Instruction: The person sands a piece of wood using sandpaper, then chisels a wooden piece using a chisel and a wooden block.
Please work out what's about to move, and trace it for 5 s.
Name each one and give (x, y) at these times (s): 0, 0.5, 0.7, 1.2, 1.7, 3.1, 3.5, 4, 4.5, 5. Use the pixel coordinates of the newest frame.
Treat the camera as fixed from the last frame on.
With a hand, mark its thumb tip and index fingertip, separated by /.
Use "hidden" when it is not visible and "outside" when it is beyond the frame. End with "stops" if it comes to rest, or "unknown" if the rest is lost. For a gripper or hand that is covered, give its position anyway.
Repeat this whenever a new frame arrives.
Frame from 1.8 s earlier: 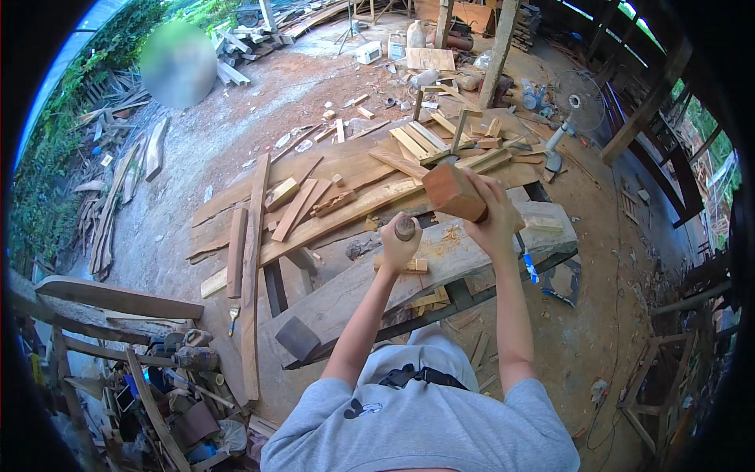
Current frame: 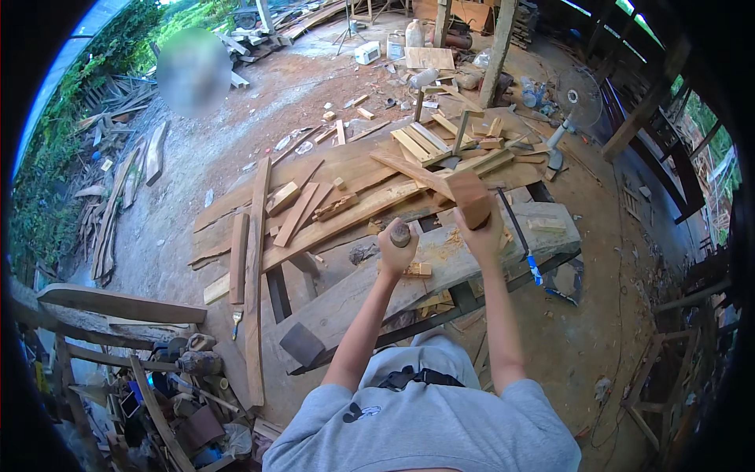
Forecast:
long reddish-brown wooden block: (470, 198) (471, 226) (471, 226) (466, 214) (486, 208) (528, 185) (531, 194) (498, 199) (485, 226) (481, 227)
right hand: (458, 216)/(473, 185) (458, 228)/(474, 217) (457, 231)/(473, 221) (457, 230)/(478, 218) (466, 230)/(490, 207) (495, 190)/(517, 173) (492, 199)/(522, 185) (474, 205)/(496, 190) (473, 224)/(490, 216) (466, 230)/(483, 221)

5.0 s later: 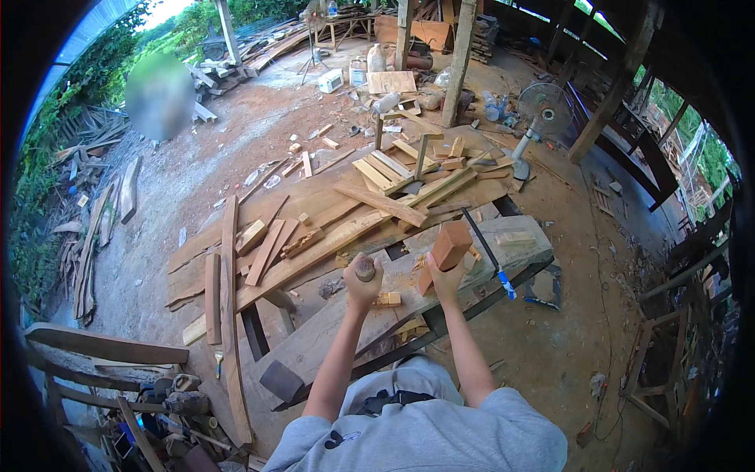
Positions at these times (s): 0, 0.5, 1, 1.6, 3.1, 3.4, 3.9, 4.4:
long reddish-brown wooden block: (446, 251) (448, 254) (438, 256) (419, 238) (420, 241) (480, 215) (471, 211) (469, 215)
right hand: (431, 256)/(447, 245) (429, 267)/(449, 250) (457, 242)/(469, 226) (447, 249)/(444, 219) (446, 245)/(435, 212) (437, 240)/(456, 204) (438, 244)/(445, 205) (440, 246)/(460, 210)

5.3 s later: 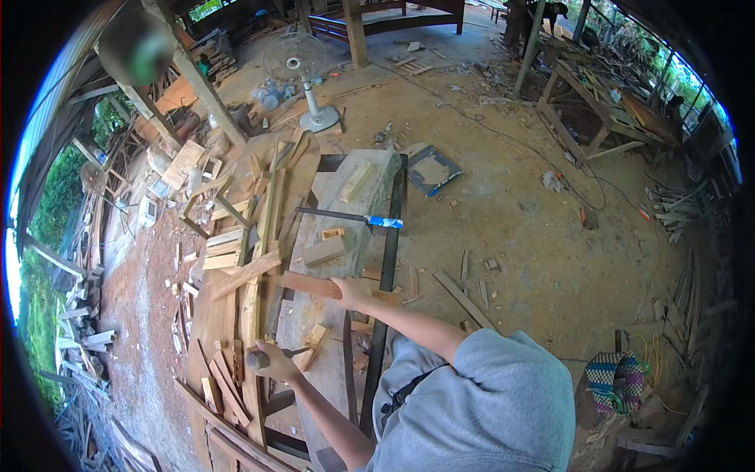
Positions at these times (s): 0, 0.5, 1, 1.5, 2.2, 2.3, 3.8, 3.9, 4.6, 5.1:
wooden-handled chisel: (269, 358) (270, 359) (267, 354) (288, 361) (268, 358) stops
long reddish-brown wooden block: (330, 289) (317, 292) (232, 329) (259, 331) (240, 227) (234, 268) (355, 290) (353, 290) (336, 284) (263, 224)
right hand: (337, 300)/(331, 280) (332, 292)/(314, 278) (264, 300)/(230, 300) (258, 317)/(230, 312) (247, 277)/(226, 250) (259, 302)/(230, 285) (361, 296)/(358, 282) (368, 304)/(366, 290) (331, 296)/(332, 275) (256, 285)/(253, 243)

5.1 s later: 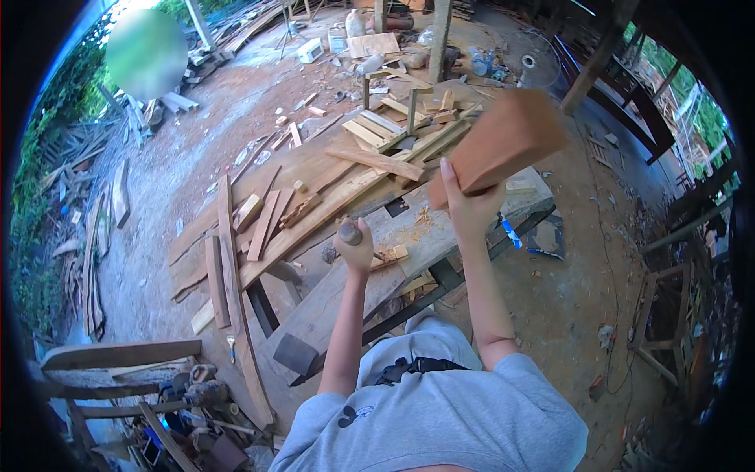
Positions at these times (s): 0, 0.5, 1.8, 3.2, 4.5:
wooden-handled chisel: (352, 236) (362, 231) (359, 238) (367, 227) (357, 234)
long reddish-brown wooden block: (495, 146) (490, 152) (445, 204) (514, 170) (442, 126)
left hand: (358, 218)/(359, 233) (373, 217)/(369, 229) (370, 221)/(366, 234) (380, 212)/(376, 222) (367, 218)/(366, 229)
right hand: (440, 175)/(473, 149) (452, 169)/(474, 138) (430, 217)/(446, 202) (488, 177)/(519, 157) (427, 176)/(437, 129)

